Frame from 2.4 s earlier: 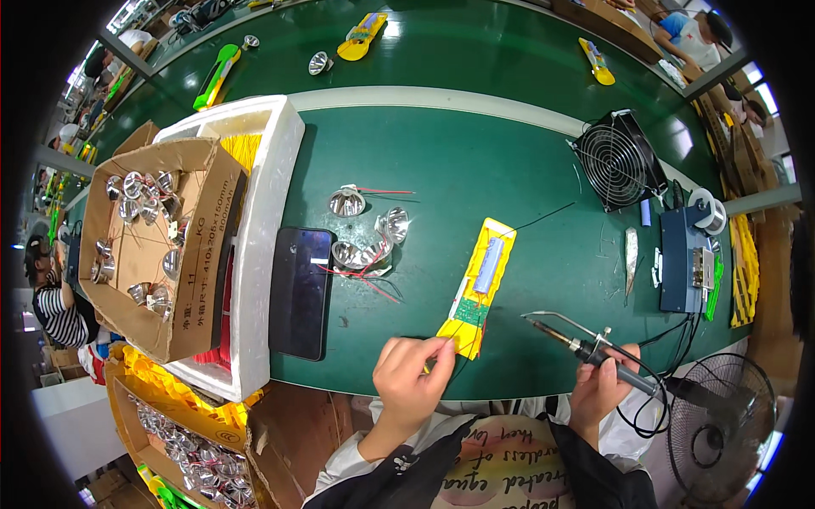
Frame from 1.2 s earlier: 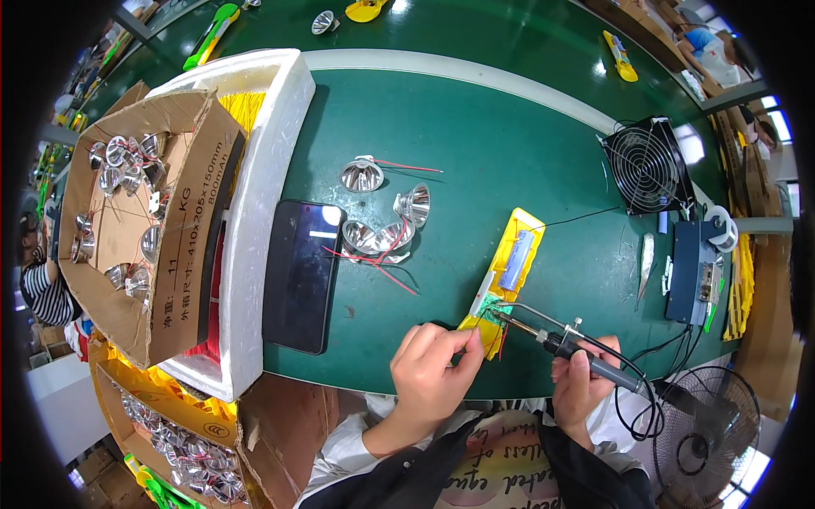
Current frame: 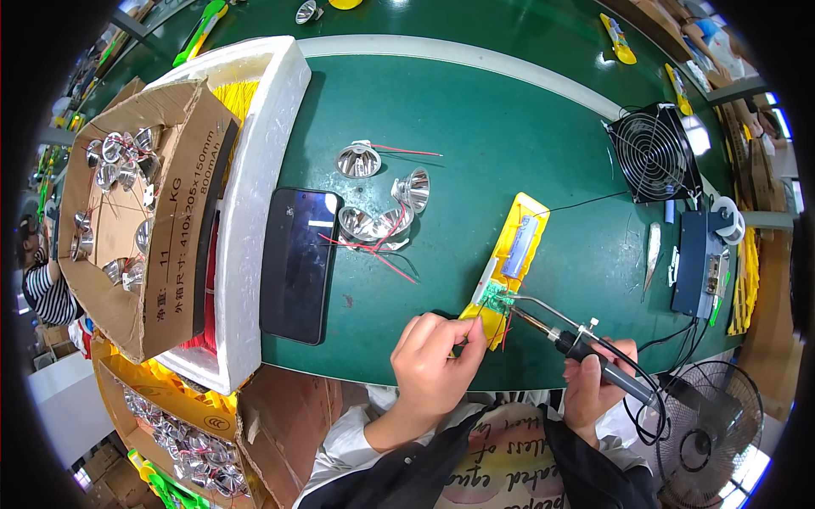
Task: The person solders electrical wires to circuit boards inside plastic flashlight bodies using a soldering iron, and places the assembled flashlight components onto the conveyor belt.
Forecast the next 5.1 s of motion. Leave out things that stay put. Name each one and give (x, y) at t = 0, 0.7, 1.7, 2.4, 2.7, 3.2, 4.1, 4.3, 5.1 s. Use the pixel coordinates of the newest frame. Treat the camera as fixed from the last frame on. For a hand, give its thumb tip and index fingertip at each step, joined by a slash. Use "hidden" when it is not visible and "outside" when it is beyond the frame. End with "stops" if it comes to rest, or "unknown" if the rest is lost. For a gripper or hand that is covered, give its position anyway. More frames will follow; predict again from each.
soldering iron: (588, 355) (622, 349) (617, 349) (572, 377) (564, 373) (567, 369) (566, 373) (571, 371) (583, 364)
yellow flashlight body: (507, 270) (504, 271) (486, 297) stops
silver reflector with wires: hidden (469, 354) (428, 377) hidden hidden hidden hidden hidden hidden
left hand: (471, 323)/(469, 327) (461, 319)/(459, 316) (441, 363)/(447, 355) (450, 346)/(450, 344) (450, 347)/(451, 347) (453, 345)/(450, 350) (454, 346)/(453, 350) (454, 344)/(453, 347) (446, 333)/(444, 334)
right hand: (589, 354)/(600, 347) (627, 347)/(632, 345) (623, 345)/(626, 344) (575, 380)/(587, 367) (563, 374)/(577, 363) (567, 370)/(579, 359) (568, 373)/(579, 365) (569, 374)/(585, 363) (586, 363)/(593, 358)

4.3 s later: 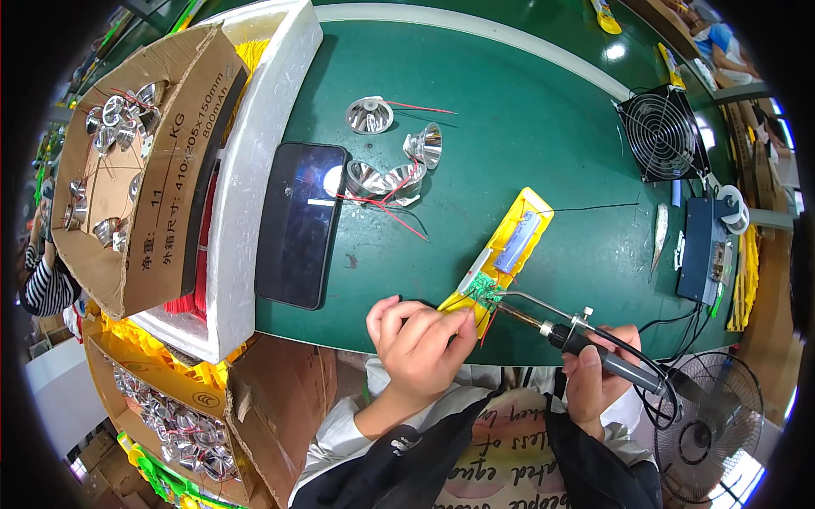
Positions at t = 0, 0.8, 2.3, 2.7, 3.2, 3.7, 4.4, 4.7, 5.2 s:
soldering iron: (585, 346) (593, 342) (619, 279) (619, 293) (633, 303) (627, 293) (609, 274) (615, 280) (631, 305)
yellow flashlight body: (502, 260) (499, 263) outside stops
left hand: (461, 316)/(461, 318) (453, 304)/(452, 305) outside outside outside outside outside (194, 1)/(178, 2) outside
right hand: (584, 348)/(598, 338) (596, 340)/(603, 336) (639, 314)/(636, 315) (639, 320)/(638, 322) (651, 316)/(647, 321) (646, 320)/(642, 319) (637, 313)/(639, 312) stops

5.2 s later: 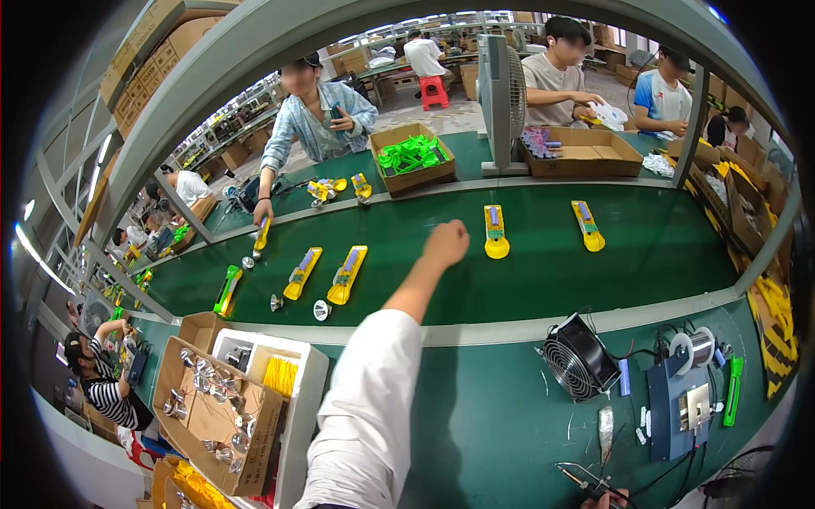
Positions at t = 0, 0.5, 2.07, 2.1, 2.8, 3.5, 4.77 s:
soldering iron: (596, 489) (580, 471) (605, 487) (606, 488) (606, 488) (603, 493) outside
yellow flashlight body: (494, 230) (486, 232) (462, 489) stops
silver reflector with wires: hidden hidden hidden hidden (373, 473) outside outside
left hand: (461, 232)/(460, 232) (501, 250)/(483, 248) (386, 447)/(378, 444) (386, 445)/(378, 444) (372, 486)/(369, 482) outside outside
right hand: (604, 493)/(607, 493) (604, 489)/(607, 487) (616, 487)/(615, 482) (617, 488)/(615, 483) (617, 490)/(615, 485) (611, 492)/(611, 488) outside/(596, 506)

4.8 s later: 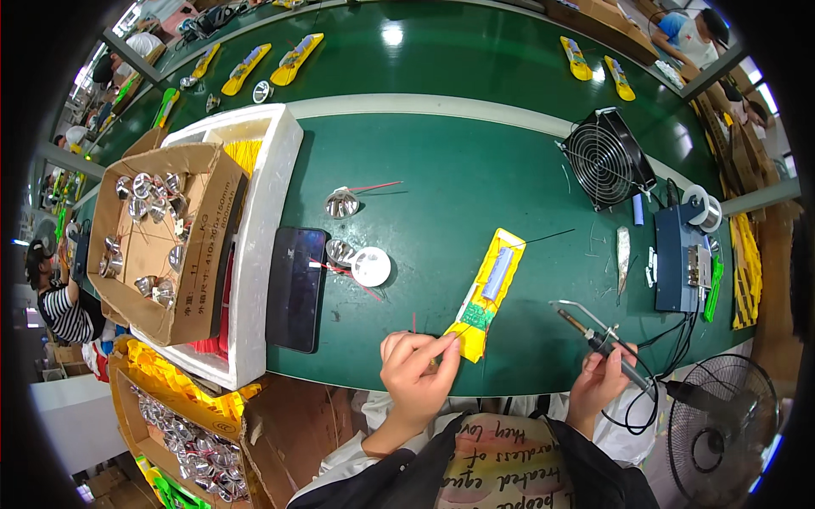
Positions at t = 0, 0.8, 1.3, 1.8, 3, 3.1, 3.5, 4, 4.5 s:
soldering iron: (610, 352) (561, 361) (558, 365) (559, 363) (598, 367) (598, 367) (595, 367) (595, 362) (590, 368)
silver reflector with wires: (430, 366) hidden hidden hidden hidden hidden hidden (420, 371) (447, 376)
right hand: (619, 349)/(618, 346) (560, 360)/(567, 354) (558, 363)/(569, 358) (561, 362)/(570, 357) (598, 363)/(604, 361) (598, 362)/(604, 360) (595, 361)/(601, 361) (598, 356)/(601, 354) (598, 365)/(601, 361)

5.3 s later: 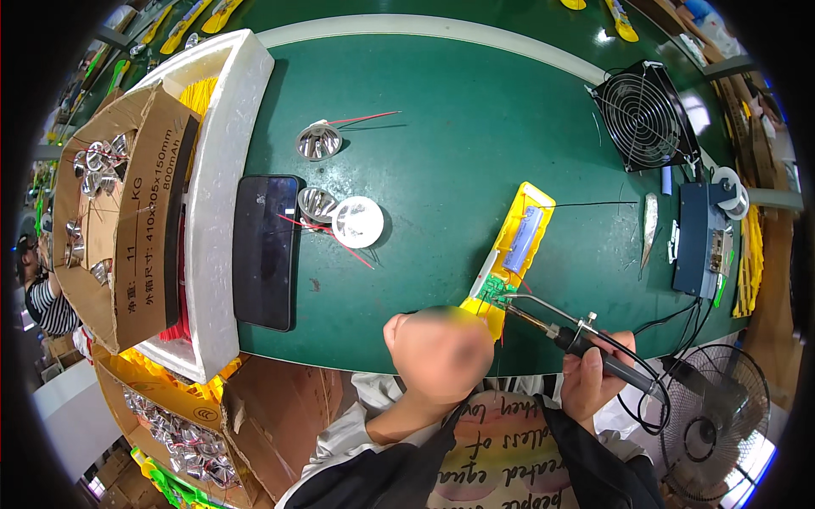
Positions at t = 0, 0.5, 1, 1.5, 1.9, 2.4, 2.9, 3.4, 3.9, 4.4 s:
soldering iron: (587, 350) (586, 352) (588, 356) (596, 357) (606, 358) (625, 353) (622, 324) (618, 326) (614, 301) (624, 312)
yellow flashlight body: (511, 258) (511, 258) (511, 258) (511, 258) (508, 257) (506, 261) (451, 70) outside outside outside
yellow flashlight body: (573, 4) (573, 4) (573, 4) (573, 4) (573, 4) (573, 4) (573, 4) (573, 4) outside (549, 79)
silver reflector with wires: hidden hidden hidden hidden (466, 345) (444, 349) (421, 160) (354, 58) outside outside
right hand: (593, 347)/(599, 339) (588, 354)/(601, 345) (591, 356)/(603, 348) (600, 358)/(612, 349) (616, 359)/(619, 353) (628, 353)/(633, 347) (627, 327)/(632, 321) (619, 327)/(619, 324) (629, 321)/(623, 320) (630, 313)/(626, 310)

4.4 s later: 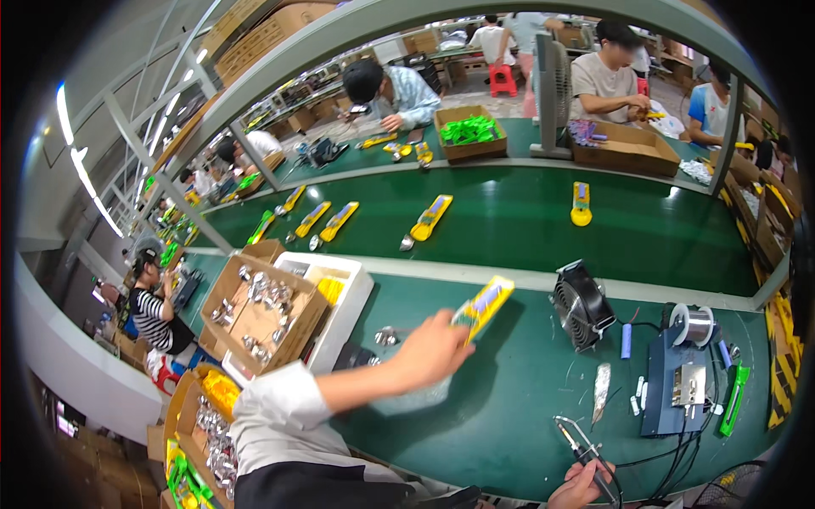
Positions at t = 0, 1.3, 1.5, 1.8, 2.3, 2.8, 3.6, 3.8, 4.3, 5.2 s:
soldering iron: (588, 461) (597, 462) (590, 464) (590, 467) (575, 484) (510, 491) (496, 482) (495, 481) (496, 485) (531, 492)
yellow flashlight body: (481, 309) (457, 418) stops
silver reflector with wires: (387, 336) (378, 351) (370, 405) (403, 448) (418, 454) hidden hidden hidden hidden hidden
left hand: (471, 348)/(463, 338) (399, 335)/(397, 332) (393, 401)/(388, 399) (422, 442)/(418, 441) (436, 445)/(431, 445) (438, 453)/(433, 452) unknown
right hand: (592, 461)/(592, 460) (604, 465)/(608, 465) (598, 463)/(602, 465) (594, 463)/(598, 464) (578, 484)/(583, 483) (511, 491)/(525, 490) (495, 483)/(509, 482) (494, 483)/(509, 482) (495, 486)/(510, 487) (532, 494)/(545, 491)

